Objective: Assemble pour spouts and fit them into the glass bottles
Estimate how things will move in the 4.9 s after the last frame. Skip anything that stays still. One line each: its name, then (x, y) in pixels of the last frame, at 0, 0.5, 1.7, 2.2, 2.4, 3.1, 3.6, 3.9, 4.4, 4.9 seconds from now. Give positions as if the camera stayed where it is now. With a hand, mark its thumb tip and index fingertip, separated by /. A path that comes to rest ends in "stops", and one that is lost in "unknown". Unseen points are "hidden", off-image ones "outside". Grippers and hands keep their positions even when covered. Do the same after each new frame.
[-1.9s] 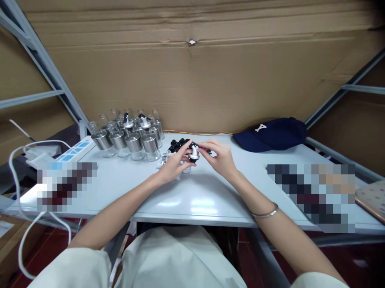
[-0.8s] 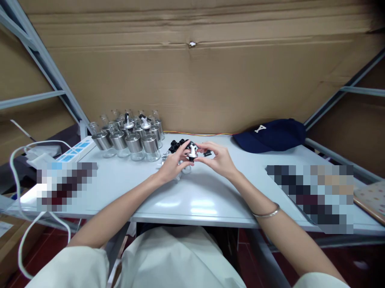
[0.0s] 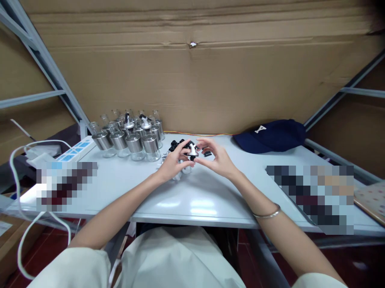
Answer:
silver pour spout with black cap and stopper: (192, 151) (194, 153) (210, 139) (218, 136) (224, 134) (214, 138) (211, 142) (208, 144) (206, 146) (208, 150)
glass bottle with steel sleeve: (119, 142) (119, 142) (118, 138) (112, 133) (109, 126) (199, 176) (199, 177) (199, 178) stops
left hand: (194, 164)/(191, 140) (195, 165)/(193, 152) (117, 127)/(108, 119) (109, 122)/(101, 113) (109, 110)/(97, 99) (206, 160)/(202, 151) (211, 167)/(201, 140) (209, 165)/(203, 144) (206, 164)/(201, 151) (209, 166)/(203, 156)
right hand: (195, 159)/(195, 141) (194, 161)/(192, 142) (207, 143)/(208, 132) (217, 138)/(217, 130) (225, 136)/(223, 125) (218, 140)/(209, 139) (204, 169)/(215, 138) (203, 162)/(202, 144) (205, 162)/(200, 150) (213, 170)/(202, 154)

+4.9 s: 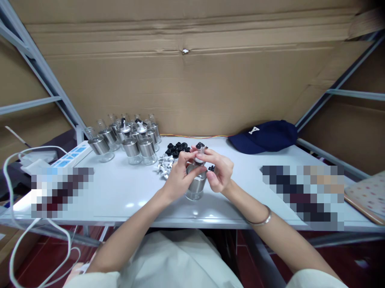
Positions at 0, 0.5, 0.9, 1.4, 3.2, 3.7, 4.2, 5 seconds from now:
silver pour spout with black cap and stopper: (200, 153) (201, 155) (199, 154) (153, 131) (90, 127) stops
glass bottle with steel sleeve: (196, 182) (196, 182) (195, 182) (165, 166) (101, 146) stops
glass bottle with steel sleeve: (99, 146) (99, 146) (99, 146) (99, 146) (99, 146) (99, 146) (97, 148) (123, 148)
left hand: (203, 168)/(197, 158) (201, 168)/(197, 161) (201, 167)/(194, 157) (160, 145)/(148, 135) (91, 177)/(79, 171) (86, 179)/(74, 172) (99, 140)/(86, 135) (125, 142)/(114, 132)
right hand: (206, 172)/(195, 157) (205, 171)/(195, 159) (205, 171)/(192, 156) (210, 165)/(209, 144) (144, 127)/(141, 118) (146, 128)/(145, 120) (146, 138)/(144, 129) (146, 142)/(140, 138)

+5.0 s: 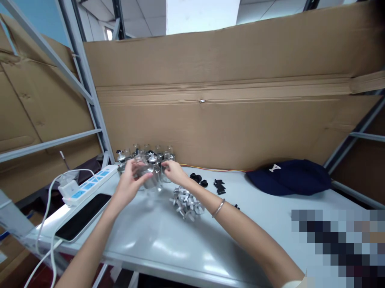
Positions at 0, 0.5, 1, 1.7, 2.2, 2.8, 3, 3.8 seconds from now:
glass bottle with steel sleeve: (150, 179) (169, 176) stops
left hand: (149, 171)/(141, 162) (172, 172)/(169, 162) (150, 178)/(135, 152) (189, 182)/(196, 176) (185, 189)/(193, 188) (196, 199)/(201, 198) (198, 202)/(201, 200) (197, 202)/(200, 203)
right hand: (164, 171)/(159, 167) (172, 172)/(168, 165) (167, 177)/(166, 167) (199, 183)/(194, 182) (201, 201)/(201, 202) (201, 204)/(199, 203) (202, 205)/(199, 205) (205, 205)/(203, 206)

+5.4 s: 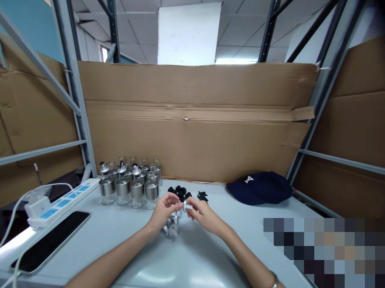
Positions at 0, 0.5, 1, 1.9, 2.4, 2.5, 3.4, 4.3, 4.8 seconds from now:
silver metal pour spout: (186, 206) (181, 213) (186, 212) (184, 212) (188, 217) (187, 216) (183, 212) (184, 213) (186, 218)
small black spout cap: hidden hidden hidden hidden hidden hidden (216, 218) (202, 197) (192, 208)
left hand: (184, 205)/(178, 202) (184, 203)/(178, 206) (184, 206)/(187, 205) (190, 214)/(183, 203) (191, 212)/(186, 212) (191, 211)/(186, 212) (187, 205)/(182, 207) (188, 207)/(183, 208) (191, 214)/(188, 213)
right hand: (188, 208)/(186, 211) (182, 216)/(183, 217) (187, 213)/(186, 213) (184, 208)/(188, 211) (198, 198)/(197, 201) (209, 196)/(208, 200) (222, 220)/(217, 218) (204, 200)/(202, 201) (193, 209)/(191, 207)

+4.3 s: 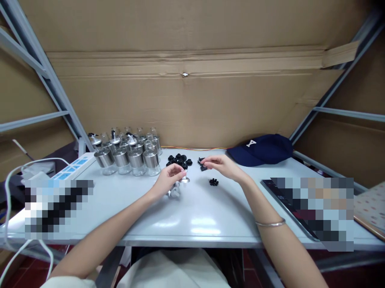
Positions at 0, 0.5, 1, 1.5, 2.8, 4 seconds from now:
small black spout cap: (202, 162) (193, 173) (192, 177) (191, 174) hidden hidden
left hand: (188, 172)/(183, 173) (192, 178)/(188, 177) (191, 179)/(189, 179) (190, 177)/(187, 175) (193, 184)/(189, 183) (190, 175)/(186, 176)
right hand: (204, 165)/(202, 166) (194, 173)/(192, 172) (192, 179)/(197, 177) (191, 176)/(193, 173) (196, 184)/(187, 181) (192, 176)/(190, 172)

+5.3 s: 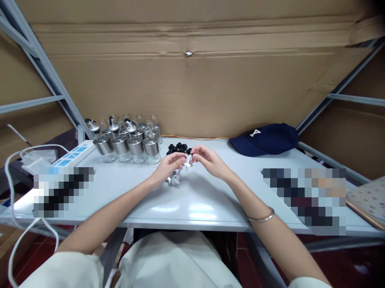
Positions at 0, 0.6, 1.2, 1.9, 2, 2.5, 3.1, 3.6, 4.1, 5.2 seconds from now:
silver metal pour spout: (188, 162) (190, 160) (201, 149) (200, 150) (200, 150) (201, 151) (197, 155) (196, 152) (190, 154) (190, 163)
black ribbed stopper: hidden hidden hidden hidden (177, 146) (181, 159) (183, 162) (182, 156) (184, 155) (185, 162)
left hand: (187, 158)/(187, 158) (191, 165)/(188, 161) (173, 154)/(177, 148) (174, 149)/(177, 149) (175, 148)/(177, 146) (181, 163)/(186, 157) (188, 168)/(188, 157) (182, 154)/(178, 152) (180, 153)/(180, 151) (187, 167)/(184, 161)
right hand: (192, 155)/(191, 155) (191, 154)/(191, 154) (203, 143)/(203, 149) (202, 143)/(203, 150) (202, 143)/(203, 149) (200, 145)/(203, 151) (198, 146)/(199, 154) (197, 148)/(198, 151) (191, 156)/(193, 155) (191, 164)/(194, 163)

